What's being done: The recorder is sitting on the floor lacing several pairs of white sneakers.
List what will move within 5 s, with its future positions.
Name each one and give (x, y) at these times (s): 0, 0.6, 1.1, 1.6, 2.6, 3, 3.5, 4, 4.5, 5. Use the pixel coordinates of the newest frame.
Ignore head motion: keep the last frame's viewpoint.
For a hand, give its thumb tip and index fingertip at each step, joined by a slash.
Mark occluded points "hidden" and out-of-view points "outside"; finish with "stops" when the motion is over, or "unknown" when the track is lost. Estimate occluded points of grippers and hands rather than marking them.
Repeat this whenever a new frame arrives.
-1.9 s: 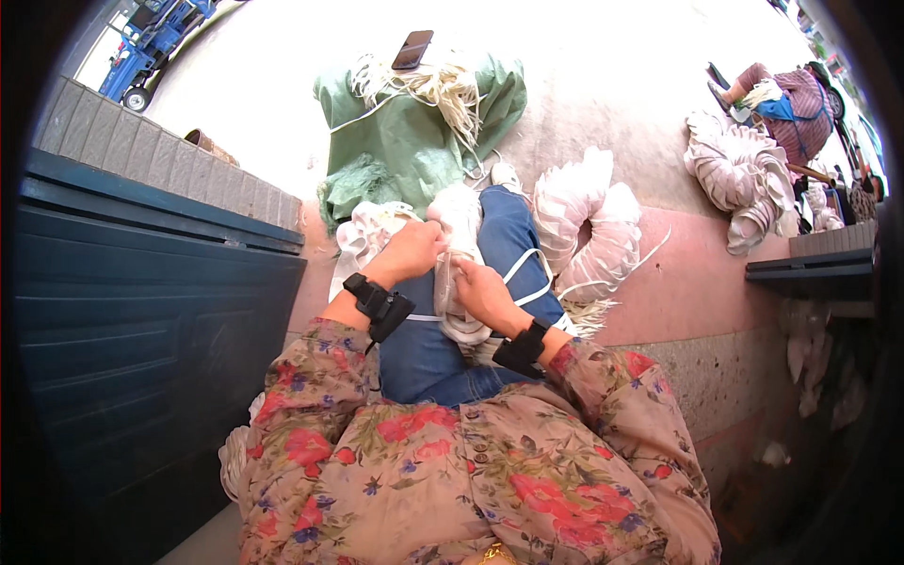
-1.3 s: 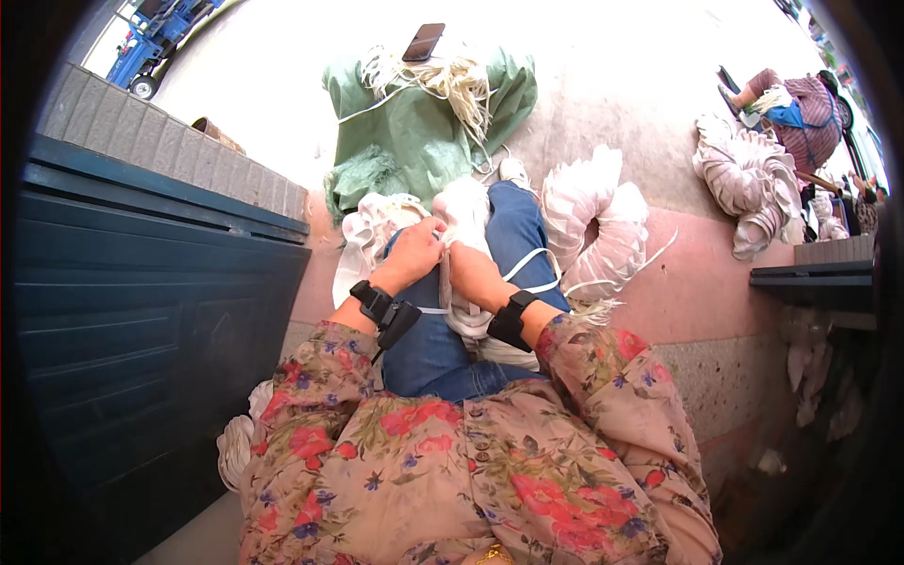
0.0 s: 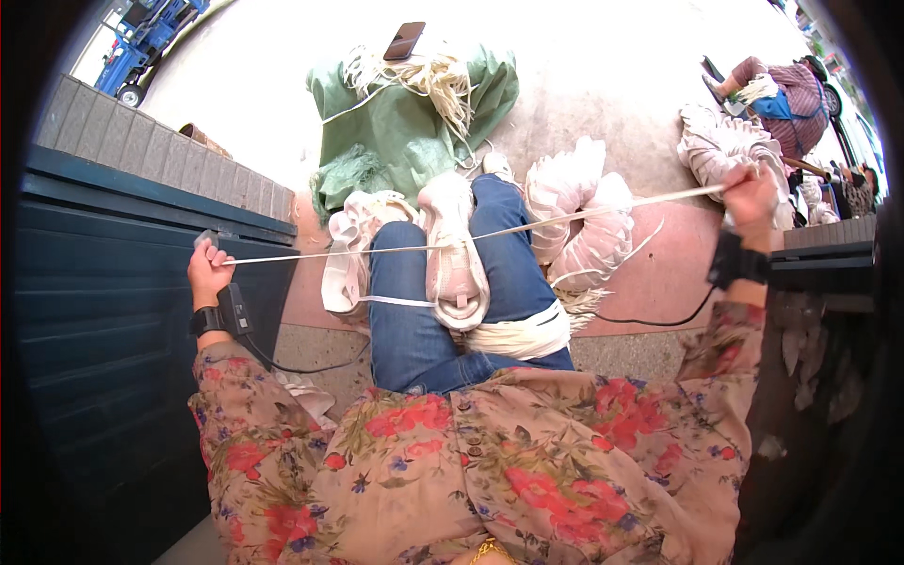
left hand: (210, 232)/(209, 242) (433, 261)/(433, 263) (423, 261)/(422, 261) (427, 257)/(422, 259) (431, 270)/(425, 270) (441, 260)/(440, 258) (443, 268)/(440, 263) (437, 265)/(432, 262) (443, 229)/(440, 223) (435, 268)/(434, 267)
right hand: (748, 158)/(744, 166) (490, 252)/(492, 258) (472, 250)/(482, 257) (475, 250)/(481, 250) (480, 264)/(483, 255) (486, 257)/(477, 247) (475, 262)/(473, 260) (475, 263)/(476, 262) (472, 255)/(471, 252) (463, 235)/(469, 232)

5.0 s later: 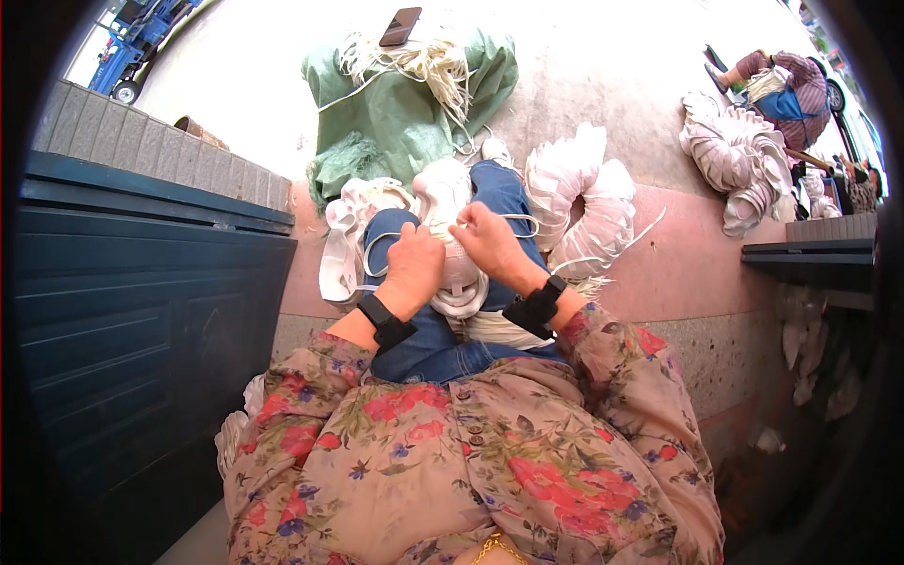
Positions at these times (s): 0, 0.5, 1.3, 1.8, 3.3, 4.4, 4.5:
white shoelace: (449, 230) (454, 232) (454, 230) (470, 235) (453, 229) (443, 244) (443, 244)
left hand: (430, 257)/(430, 256) (448, 256)/(446, 254) (445, 250)/(441, 251) (475, 231)/(461, 232) (448, 193)/(447, 204) (349, 261)/(344, 264) (344, 267)/(338, 269)
right hand: (458, 222)/(465, 220) (477, 254)/(470, 231) (474, 254)/(466, 226) (485, 192)/(483, 196) (470, 247)/(469, 246) (461, 240)/(468, 244) (466, 238)/(470, 244)

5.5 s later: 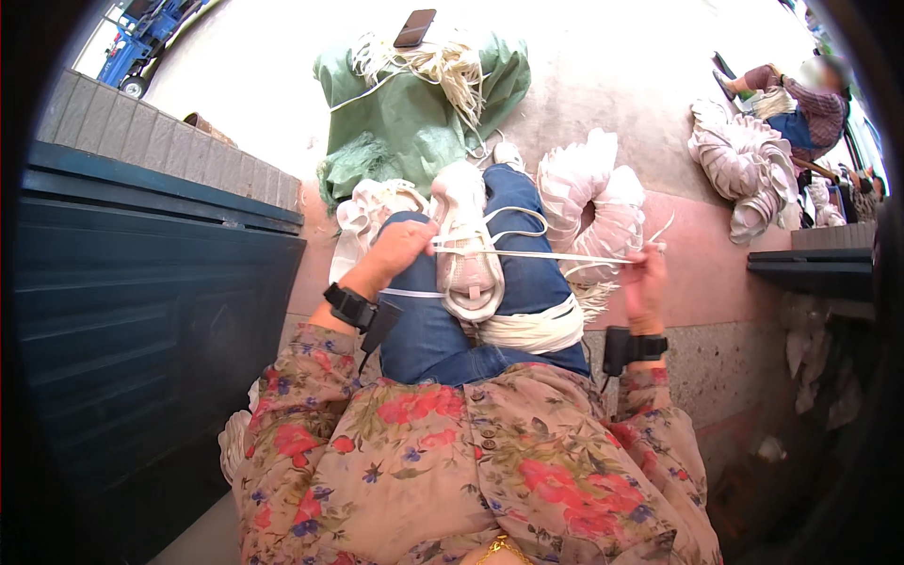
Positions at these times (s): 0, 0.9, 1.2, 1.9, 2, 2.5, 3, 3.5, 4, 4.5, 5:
left hand: (432, 230)/(433, 246) (433, 261)/(435, 266) (450, 248)/(452, 245) (440, 246)/(440, 240) (448, 248)/(447, 235) (442, 230)/(438, 229) (447, 238)/(448, 239) (447, 253)/(443, 251) (443, 279)/(440, 272) (436, 281)/(450, 270) (415, 236)/(418, 237)
right hand: (654, 248)/(644, 245) (608, 220)/(601, 229) (499, 247)/(504, 256) (505, 256)/(508, 253) (507, 256)/(509, 253) (507, 258)/(509, 250) (514, 249)/(511, 240) (595, 243)/(593, 230) (498, 219)/(490, 212) (514, 214)/(510, 206) (508, 205)/(511, 205)

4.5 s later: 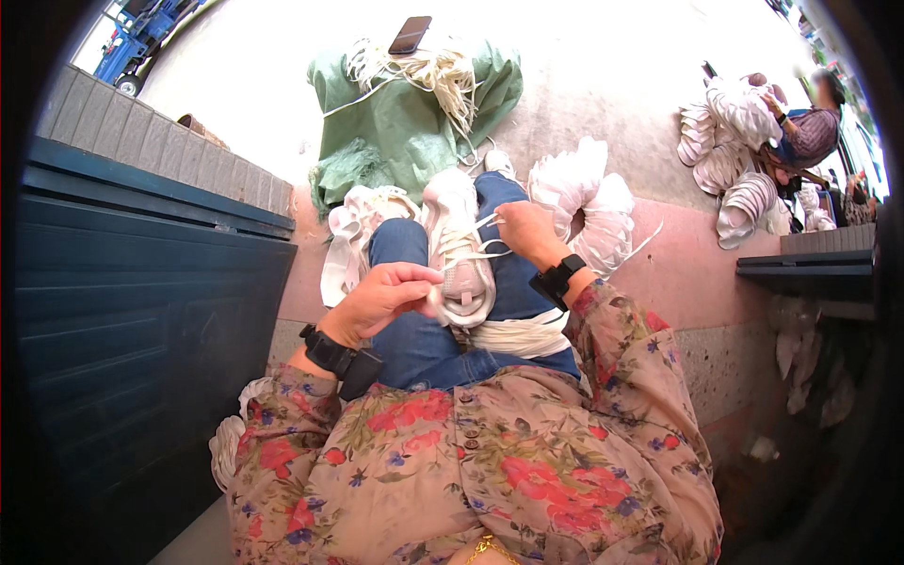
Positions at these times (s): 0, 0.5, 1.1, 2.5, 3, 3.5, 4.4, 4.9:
left hand: (428, 287)/(441, 276) (407, 243)/(410, 244) (178, 233)/(190, 235) (425, 264)/(422, 266) (431, 271)/(431, 268) (435, 274)/(428, 267) (425, 255)/(422, 254) (414, 251)/(417, 248)
right hand: (504, 221)/(500, 213) (498, 212)/(501, 212) (491, 244)/(496, 247) (489, 264)/(489, 264) (487, 266)/(486, 264) (497, 261)/(503, 260) (525, 230)/(514, 222) (469, 267)/(466, 279)

